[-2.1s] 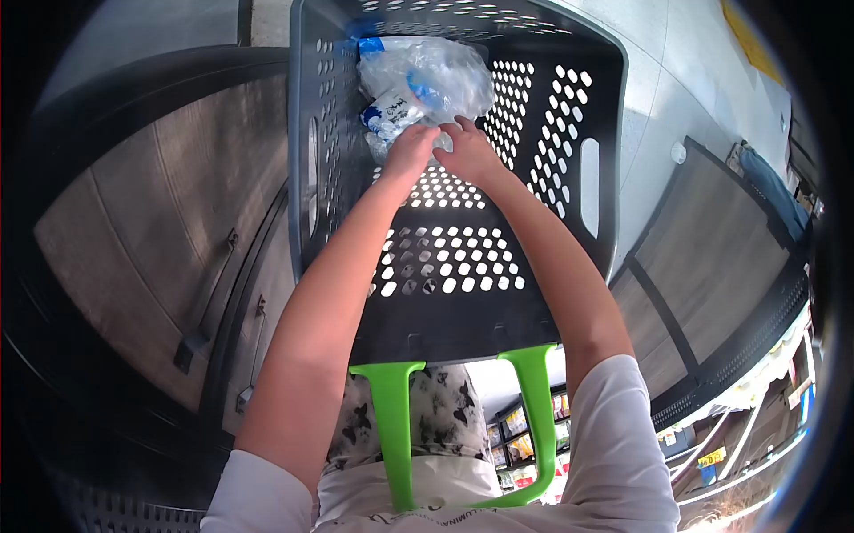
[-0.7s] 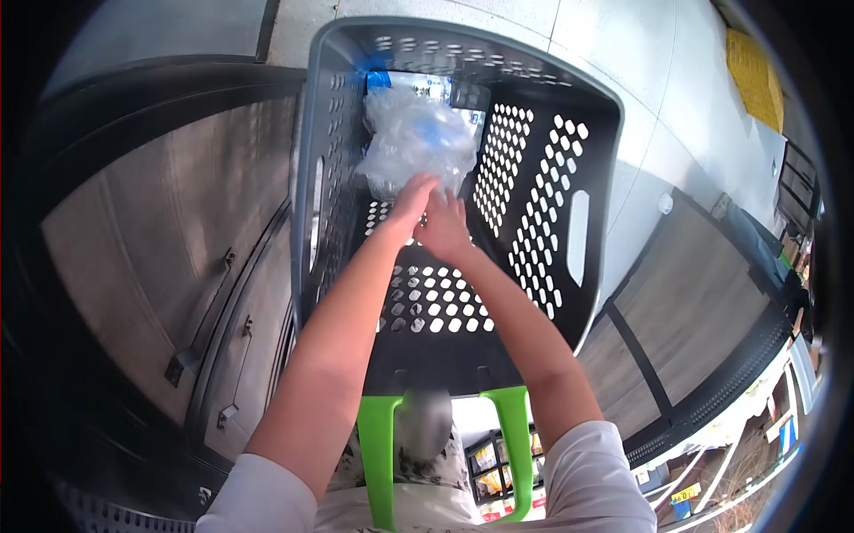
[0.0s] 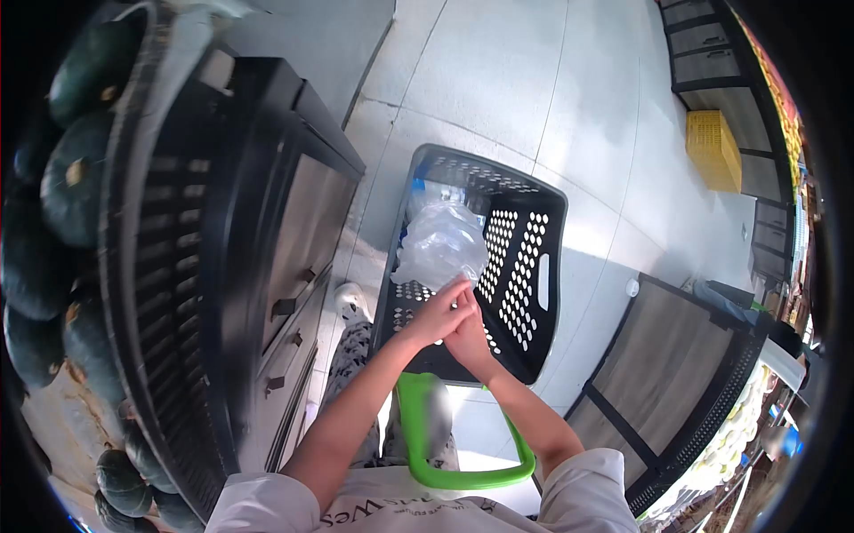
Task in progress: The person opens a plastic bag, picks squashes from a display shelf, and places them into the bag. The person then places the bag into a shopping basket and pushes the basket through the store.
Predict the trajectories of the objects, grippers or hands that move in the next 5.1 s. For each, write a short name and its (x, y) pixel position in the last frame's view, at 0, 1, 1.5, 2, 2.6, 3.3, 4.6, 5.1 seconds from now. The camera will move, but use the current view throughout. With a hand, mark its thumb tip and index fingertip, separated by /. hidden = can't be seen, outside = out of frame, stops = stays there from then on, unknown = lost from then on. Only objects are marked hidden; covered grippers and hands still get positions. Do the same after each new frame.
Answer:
clear plastic bag: (443, 245) outside hidden hidden hidden hidden hidden hidden
left hand: (471, 306)/(468, 281) outside unknown
right hand: (441, 318)/(455, 281) outside unknown

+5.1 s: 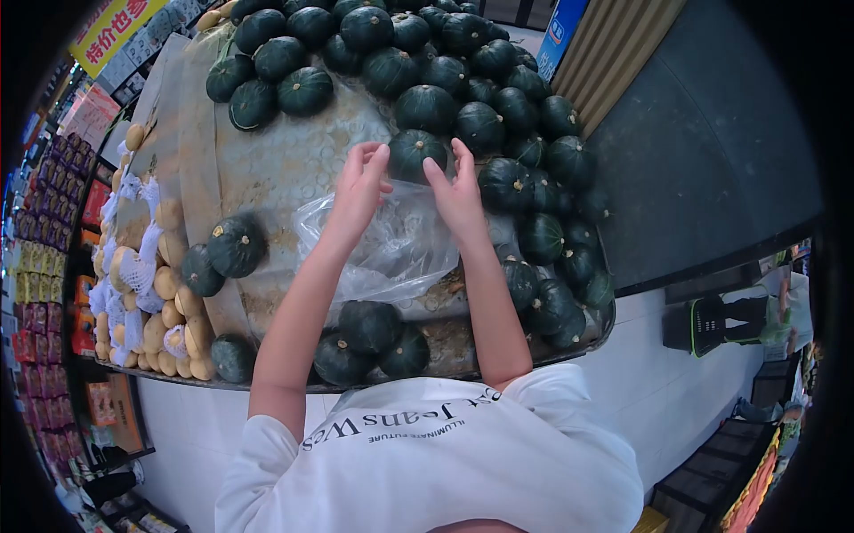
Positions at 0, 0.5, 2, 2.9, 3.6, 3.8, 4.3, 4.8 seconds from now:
dark green squash: (416, 155) (416, 160) (360, 307) (409, 322) (407, 341) (410, 336) (385, 319) (373, 325)
left hand: (383, 147)/(383, 145) (385, 132)/(396, 146) (251, 314)/(318, 283) (348, 305)/(402, 301) (286, 404)/(298, 313) (334, 425)/(353, 332) (281, 390)/(301, 304) (270, 338)/(313, 298)
right hand: (428, 160)/(454, 141) (443, 144)/(445, 139) (376, 371)/(395, 268) (413, 410)/(444, 337) (421, 329)/(370, 308) (436, 326)/(385, 299) (457, 326)/(419, 275) (419, 353)/(403, 278)

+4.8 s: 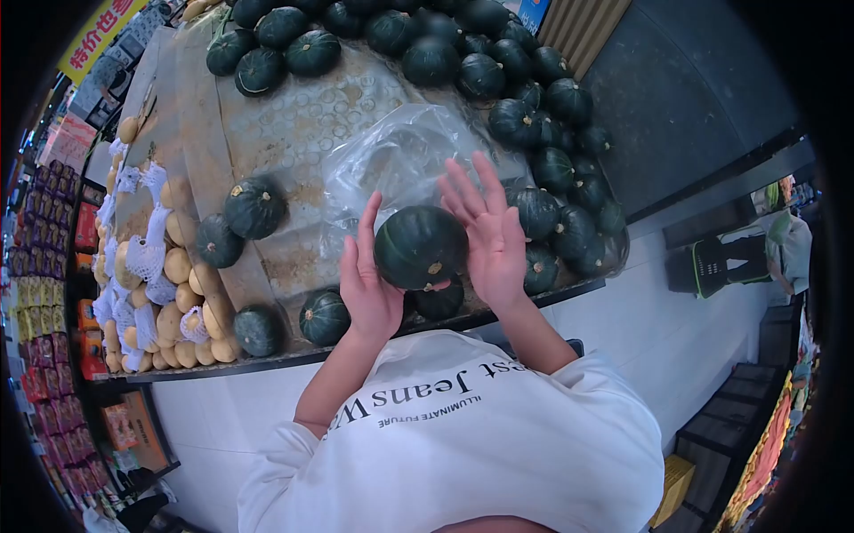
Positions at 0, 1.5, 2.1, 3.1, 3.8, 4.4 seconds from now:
clear plastic bag: (398, 163) (398, 163) (398, 163) (412, 185) (404, 199) (384, 220)
dark green squash: (420, 248) (399, 173) (392, 176) (402, 212) stops
left hand: (344, 232)/(380, 196) (404, 144)/(396, 117) (394, 161)/(380, 133) (366, 227)/(374, 218) (385, 213)/(399, 197) (540, 326)/(569, 296)
right hand: (519, 202)/(477, 157) (445, 136)/(437, 125) (411, 144)/(410, 131) (471, 219)/(466, 215) (508, 219)/(503, 208) (564, 268)/(547, 257)

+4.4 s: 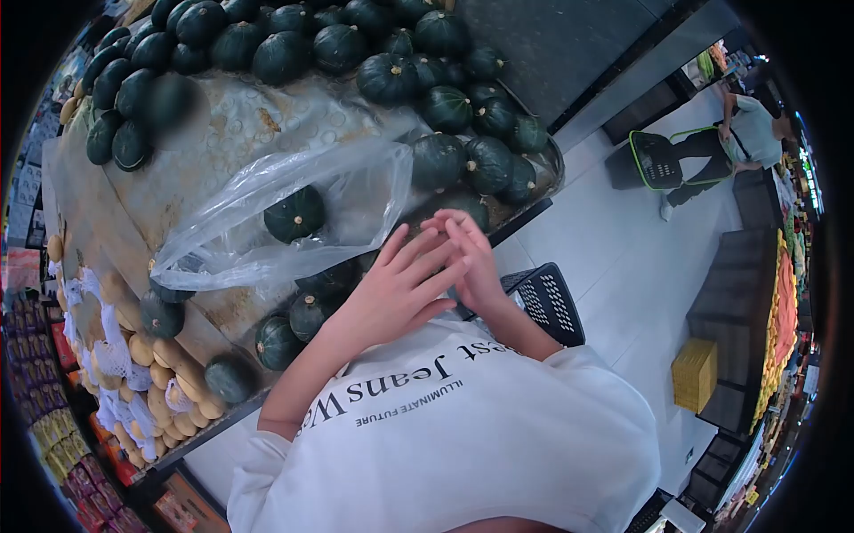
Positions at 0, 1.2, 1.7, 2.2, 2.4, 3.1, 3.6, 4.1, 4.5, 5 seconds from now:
dark green squash: (488, 164) (488, 164) (488, 164) (488, 164) (488, 164) (488, 164) (488, 164) (484, 169) (484, 168) (478, 186)
left hand: (445, 304)/(465, 259) (412, 189)/(416, 155) (361, 160)/(376, 127) (440, 203)/(428, 163) (478, 236)/(465, 183) (514, 196)/(491, 166) (506, 168)/(486, 159) (485, 142)/(463, 144) (455, 131)/(481, 131) (431, 146)/(476, 145)
right hand: (458, 222)/(436, 215) (477, 163)/(489, 126) (394, 291)/(376, 197) (459, 185)/(470, 146) (483, 180)/(496, 146) (546, 150)/(519, 133) (538, 129)/(503, 122) (529, 128)/(494, 125) (577, 145)/(532, 110) (591, 164)/(549, 118)

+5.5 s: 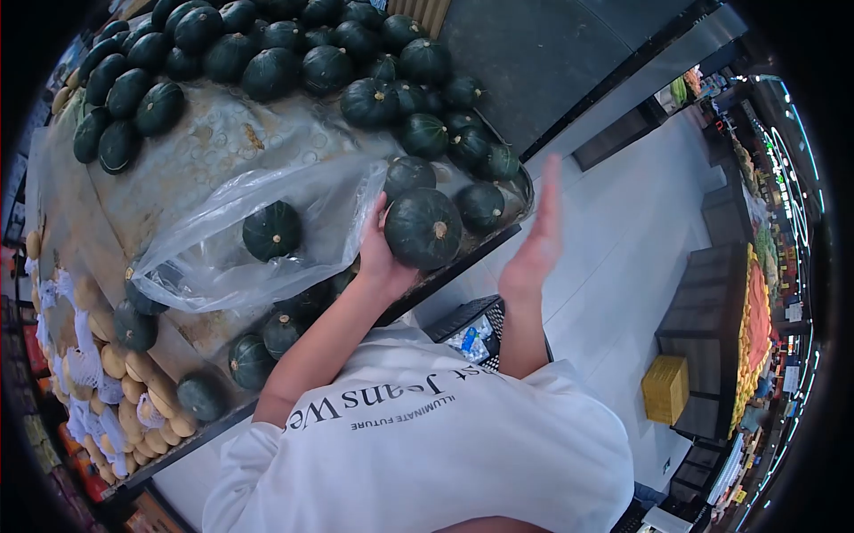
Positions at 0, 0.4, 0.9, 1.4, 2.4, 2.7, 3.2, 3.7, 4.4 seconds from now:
dark green squash: (423, 229) (419, 239) (420, 240) (439, 242) (423, 241) (393, 253) (348, 270) (291, 291) (246, 311)
left hand: (384, 194)/(424, 189) (375, 205)/(423, 201) (366, 218)/(406, 198) (404, 302)/(392, 203) (329, 317)/(344, 197) (245, 306)/(301, 200) (201, 327)/(260, 260) (180, 354)/(209, 322) (168, 362)/(179, 337)
right hand: (544, 235)/(544, 165) (539, 261)/(558, 193) (495, 238)/(470, 199) (485, 214)/(421, 192) (527, 236)/(475, 165) (531, 269)/(519, 153) (472, 337)/(426, 124) (226, 451)/(146, 289) (213, 419)/(173, 377)

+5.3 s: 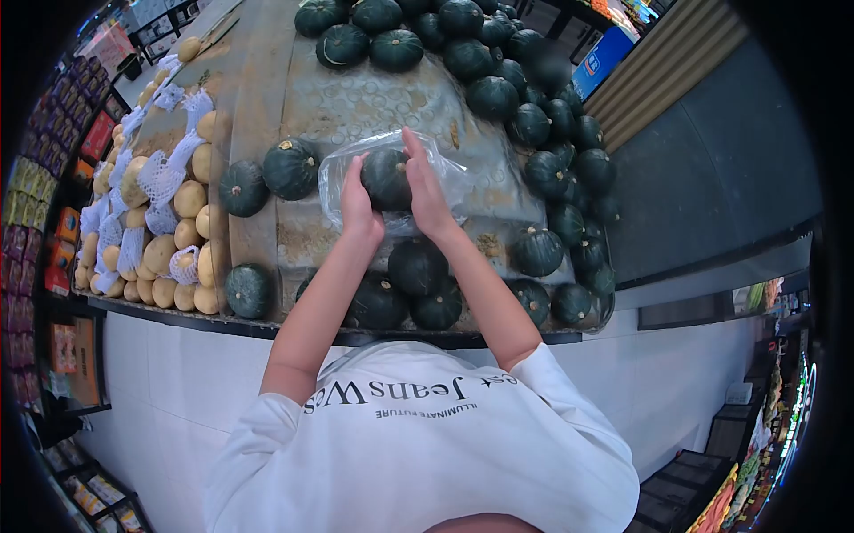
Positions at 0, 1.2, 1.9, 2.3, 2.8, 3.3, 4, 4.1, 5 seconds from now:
clear plastic bag: (390, 180) (400, 203) (400, 203) (395, 208) stops
dark green squash: (387, 179) (365, 230) stops
dark green squash: (572, 301) (572, 301) (572, 301) (572, 301) (572, 301) (572, 301) (572, 301) (572, 301) (591, 295)
left hand: (355, 159)/(373, 152) (418, 255)/(403, 206) (426, 240)/(424, 235) (510, 242)/(512, 190) (569, 293)/(573, 284) (612, 374)/(634, 351) (618, 292)/(604, 291) (616, 284)/(601, 286) (612, 266)/(609, 279)
right hand: (409, 159)/(408, 130) (447, 188)/(440, 152) (489, 200)/(476, 175) (545, 173)/(523, 151) (655, 331)/(665, 289) (589, 344)/(578, 320) (653, 320)/(646, 306) (651, 307)/(642, 294) (649, 287)/(643, 278)

